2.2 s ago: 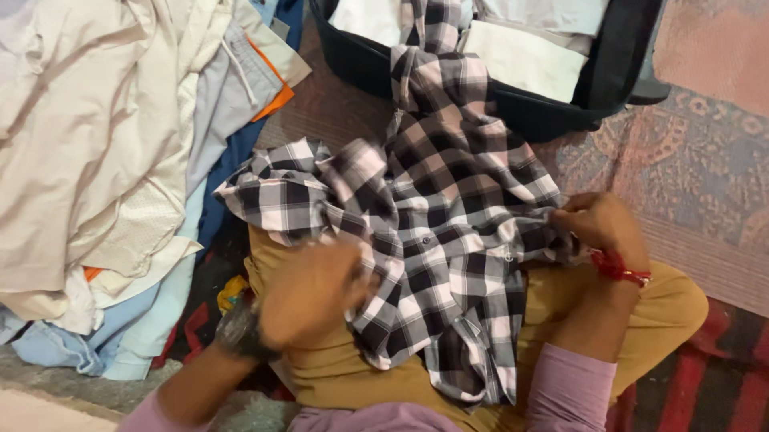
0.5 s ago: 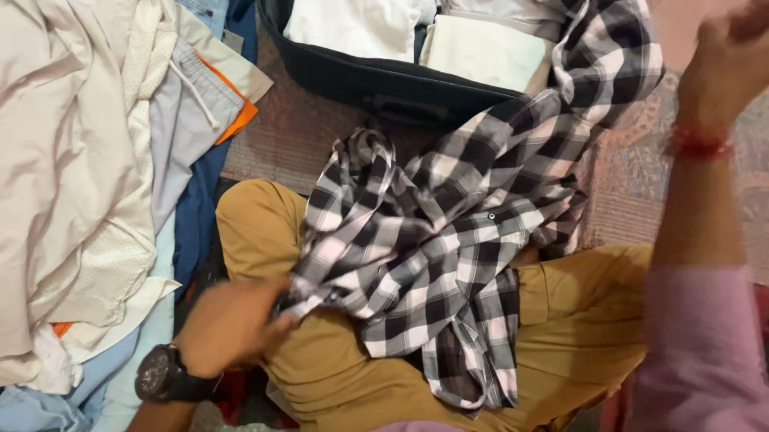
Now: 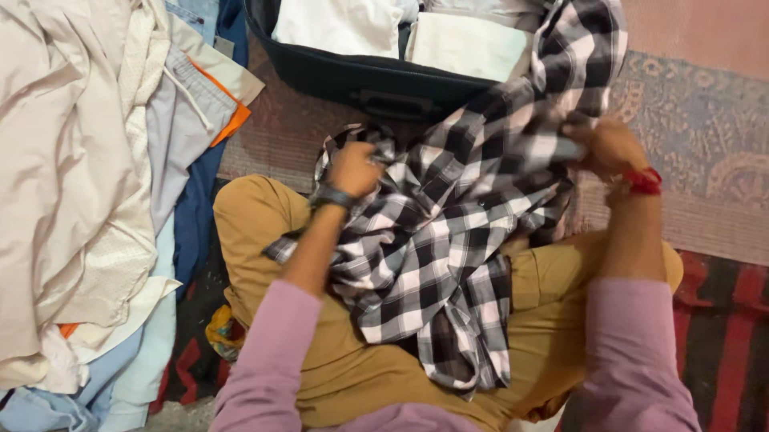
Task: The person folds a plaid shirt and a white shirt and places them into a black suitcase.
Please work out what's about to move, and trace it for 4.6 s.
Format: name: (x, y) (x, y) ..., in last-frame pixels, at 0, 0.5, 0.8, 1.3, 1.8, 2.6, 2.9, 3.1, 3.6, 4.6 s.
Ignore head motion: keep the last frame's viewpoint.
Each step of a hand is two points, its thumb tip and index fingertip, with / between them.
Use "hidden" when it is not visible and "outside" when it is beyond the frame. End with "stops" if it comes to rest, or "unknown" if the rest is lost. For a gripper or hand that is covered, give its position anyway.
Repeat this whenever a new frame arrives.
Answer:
black and white plaid shirt: (451, 216) (445, 215) (426, 219) (422, 229) (359, 252) (408, 223) (407, 199) (406, 216) (396, 219) (419, 238)
left hand: (374, 161)/(361, 143) (338, 153)/(293, 127) (334, 152)/(323, 135) (361, 194)/(350, 163) (195, 291)/(188, 277) (335, 153)/(326, 137) (295, 108)/(280, 109) (286, 85)/(278, 80) (465, 371)/(485, 352) (521, 381)/(531, 369)
right hand: (573, 133)/(576, 136) (636, 124)/(659, 112) (432, 186)/(440, 157) (474, 161)/(461, 151) (351, 175)/(335, 137) (584, 179)/(603, 180) (607, 170)/(598, 160) (585, 169)/(595, 166) (567, 171)/(558, 152) (591, 177)/(586, 180)

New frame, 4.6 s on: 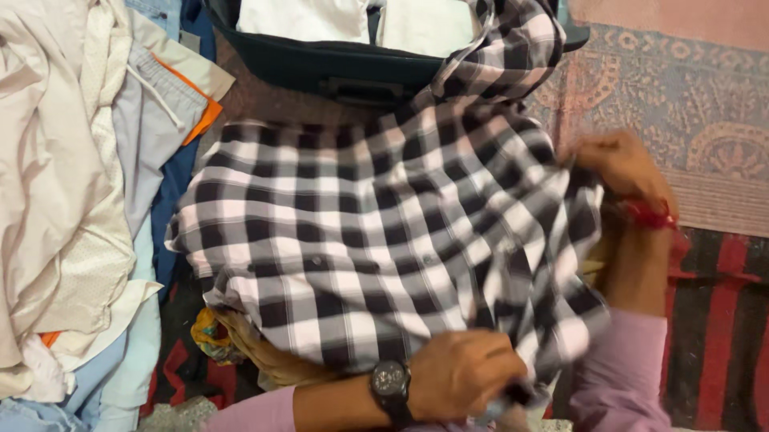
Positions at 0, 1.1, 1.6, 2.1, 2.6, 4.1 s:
left hand: (501, 377)/(511, 364) (249, 95)/(233, 90) (236, 90)/(206, 77) (220, 85)/(208, 86) (237, 139)/(220, 132) (362, 214)/(365, 153)
right hand: (568, 165)/(564, 168) (499, 178)/(483, 159) (516, 170)/(525, 171) (475, 185)/(482, 144) (485, 187)/(491, 140) (497, 168)/(510, 147)

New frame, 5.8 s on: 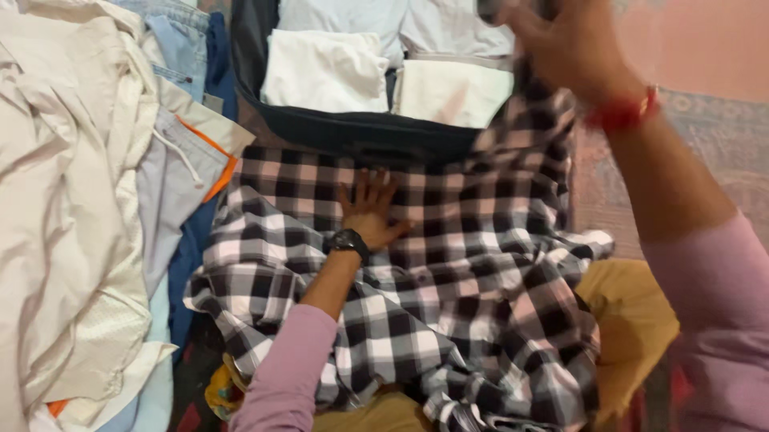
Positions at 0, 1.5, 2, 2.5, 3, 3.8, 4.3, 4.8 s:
left hand: (412, 224)/(393, 176) (454, 326)/(447, 303) (374, 375)/(369, 375) (393, 415)/(385, 414) (377, 390)/(355, 386) (459, 179)/(444, 183) (437, 229)/(423, 232) (439, 304)/(438, 308)
right hand: (499, 30)/outside (563, 152)/(567, 138) (549, 167)/(561, 151) (553, 180)/(569, 159) (552, 163)/(554, 151) (539, 172)/(559, 170) (556, 157)/(566, 155) (482, 230)/(480, 215)

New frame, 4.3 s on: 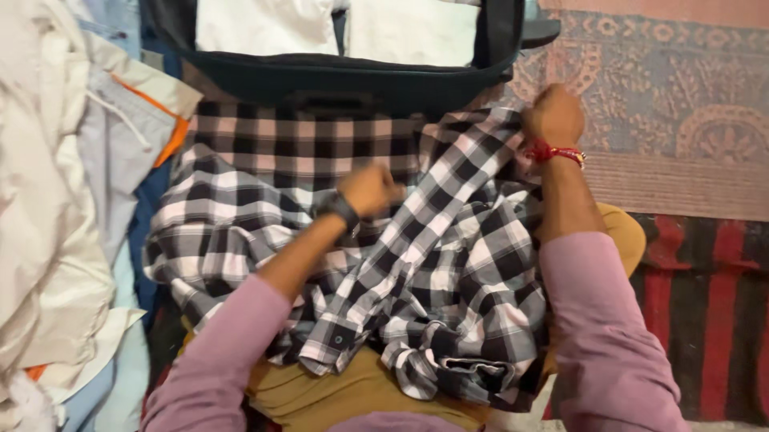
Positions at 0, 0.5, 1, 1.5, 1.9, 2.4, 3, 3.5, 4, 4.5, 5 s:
black and white plaid shirt: (367, 240) (357, 242) (347, 228) (357, 231) (357, 244) (348, 236) (348, 243) (340, 247) (347, 249) (333, 252) (333, 234)
left hand: (399, 190)/(388, 194) (399, 265)/(399, 269) (392, 235)/(385, 241) (381, 269)/(379, 270) (376, 303)/(369, 283) (282, 292)/(252, 235) (297, 329)/(298, 275) (274, 343)/(279, 324) (282, 288)/(260, 269) (145, 384)/(139, 384) (161, 361)/(165, 366)
right hand: (525, 113)/(535, 110) (445, 191)/(445, 175) (447, 200)/(448, 168) (457, 180)/(458, 159) (409, 180)/(414, 178) (414, 225)/(402, 205) (436, 224)/(426, 195) (438, 213)/(433, 202) (379, 224)/(383, 203) (364, 324)/(357, 291) (366, 341)/(348, 316)

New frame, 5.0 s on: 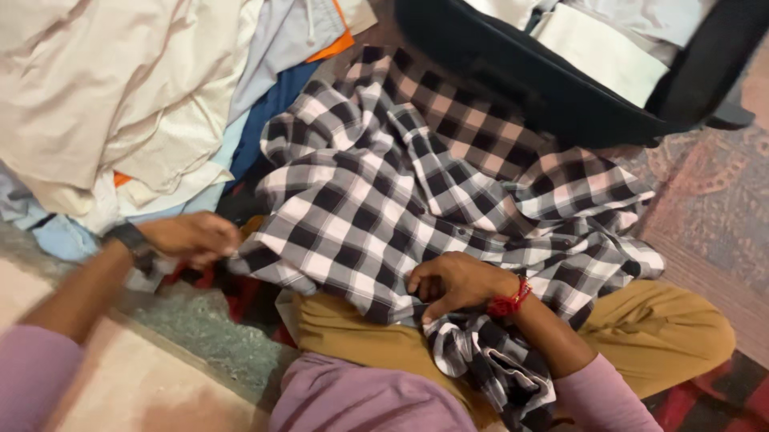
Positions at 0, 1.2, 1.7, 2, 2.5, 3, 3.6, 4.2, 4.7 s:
black and white plaid shirt: (433, 216) (404, 197) (412, 211) (421, 211) (473, 228) (461, 216) (454, 214) (471, 202) (477, 214)
left hand: (231, 247)/(230, 253) (253, 243)/(268, 242) (302, 120)/(290, 111) (367, 135)/(352, 118) (386, 110)/(376, 105) (539, 355)/(548, 351) (463, 193)/(462, 158) (455, 234)/(445, 209) (452, 282)/(464, 279)
right hand: (427, 323)/(415, 293) (286, 247)/(275, 225) (337, 309)/(345, 291) (369, 295)/(370, 289) (575, 227)/(585, 214) (561, 204)/(572, 190) (526, 220)/(535, 209) (566, 316)/(559, 294) (590, 319)/(579, 311)

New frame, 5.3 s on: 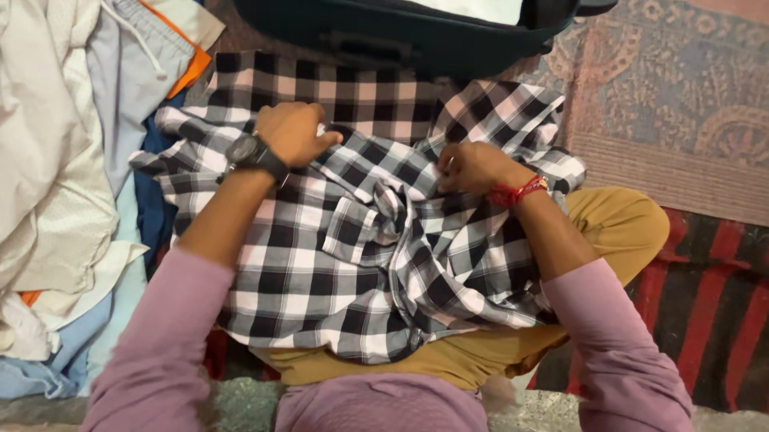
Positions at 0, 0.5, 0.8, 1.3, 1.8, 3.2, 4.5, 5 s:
left hand: (344, 135)/(325, 122) (312, 190)/(308, 173) (178, 86)/(184, 84) (335, 105)/(291, 124) (307, 49)/(313, 54) (189, 187)/(213, 175) (230, 259)/(225, 251) (334, 262)/(335, 255)
right hand: (442, 190)/(446, 169) (443, 166)/(449, 158) (443, 165)/(447, 152) (439, 165)/(446, 153) (434, 167)/(442, 153) (422, 202)/(427, 190) (430, 210)/(429, 205) (454, 261)/(431, 256)

